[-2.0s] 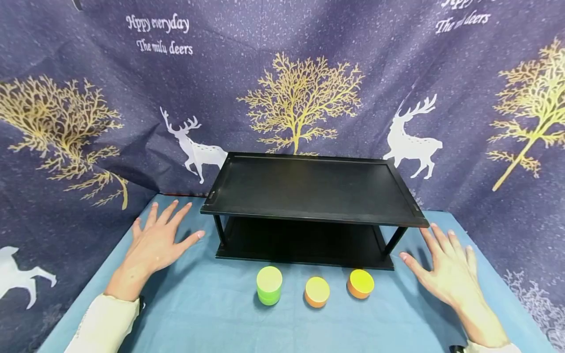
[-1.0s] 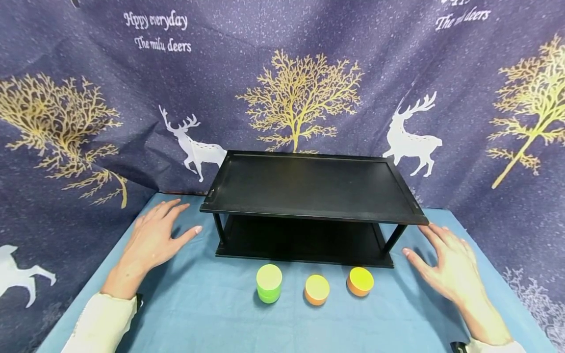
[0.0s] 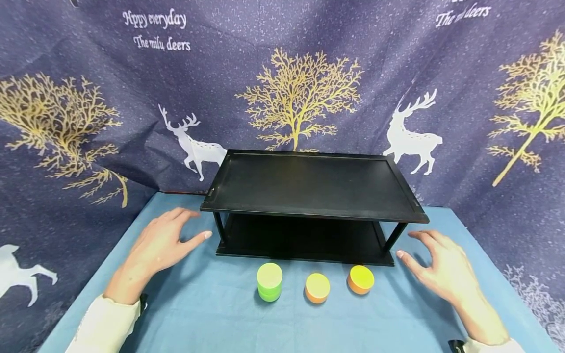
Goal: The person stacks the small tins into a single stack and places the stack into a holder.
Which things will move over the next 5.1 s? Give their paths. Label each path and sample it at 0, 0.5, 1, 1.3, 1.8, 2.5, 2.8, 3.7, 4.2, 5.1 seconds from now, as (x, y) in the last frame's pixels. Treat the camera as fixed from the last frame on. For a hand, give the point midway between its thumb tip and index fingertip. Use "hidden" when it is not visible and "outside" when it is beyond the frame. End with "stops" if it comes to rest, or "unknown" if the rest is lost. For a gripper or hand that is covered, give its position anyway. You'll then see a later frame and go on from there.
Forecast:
left hand: (202, 225) (212, 233) (228, 245) (235, 249) (245, 258) (256, 272) (261, 276) (269, 286) stops
right hand: (405, 244) (399, 249) (392, 254) (388, 253) (383, 255) (375, 258) (371, 261) (359, 275) (358, 279) (358, 282)

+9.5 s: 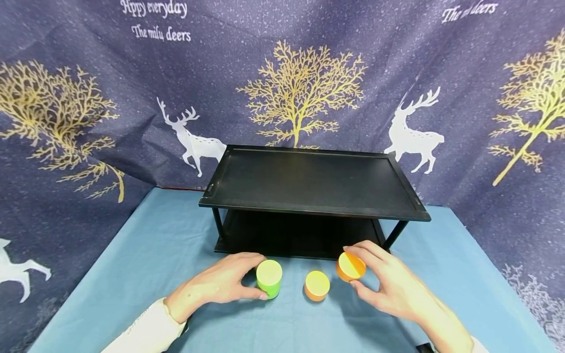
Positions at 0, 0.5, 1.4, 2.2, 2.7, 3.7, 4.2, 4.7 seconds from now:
small orange tin: (351, 267) (347, 266) (332, 260) (316, 258) (309, 258) (295, 258) (288, 258) (281, 258)
right hand: (347, 270) (342, 270) (327, 262) (312, 261) (306, 262) (291, 261) (284, 262) (277, 262)

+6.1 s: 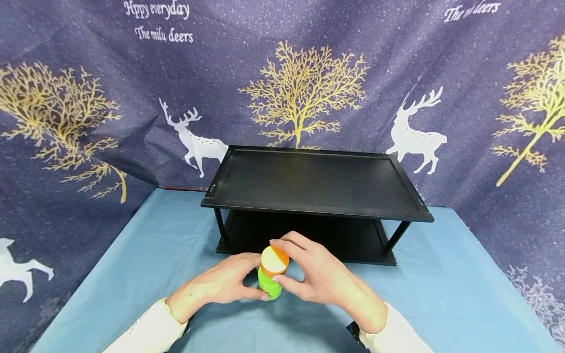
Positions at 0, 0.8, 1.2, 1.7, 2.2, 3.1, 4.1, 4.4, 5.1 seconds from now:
right hand: (270, 265) (268, 267) (268, 269) (267, 269) (266, 269) (267, 267) (274, 268) (275, 267) (283, 272)

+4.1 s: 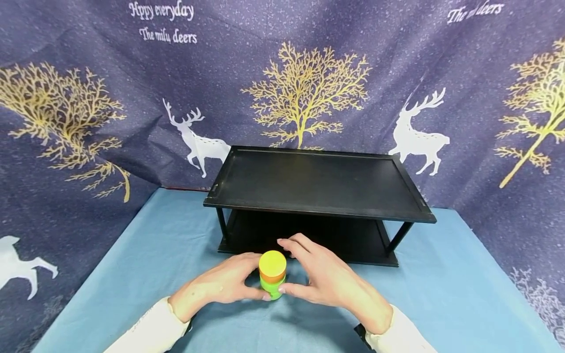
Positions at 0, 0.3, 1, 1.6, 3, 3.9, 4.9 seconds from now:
right hand: (276, 268) (277, 267) (285, 272) (295, 276) (316, 293) stops

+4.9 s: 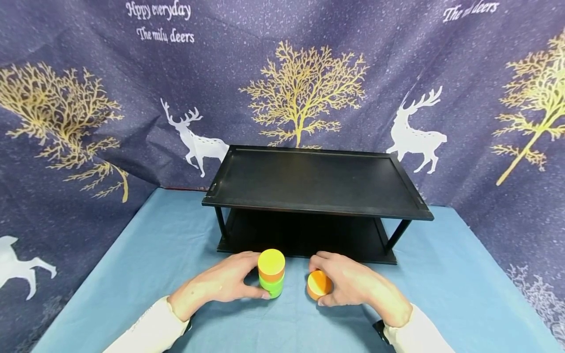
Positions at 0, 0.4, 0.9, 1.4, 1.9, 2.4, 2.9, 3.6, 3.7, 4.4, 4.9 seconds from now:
small orange tin: (320, 284) (320, 282) (320, 278) (318, 273) (317, 268) (316, 264) (317, 260) (314, 257) (314, 257) (310, 254) (308, 251)
right hand: (314, 292) (315, 290) (314, 286) (313, 279) (311, 274) (310, 270) (309, 265) (307, 260) (306, 260) (305, 256) (304, 253)

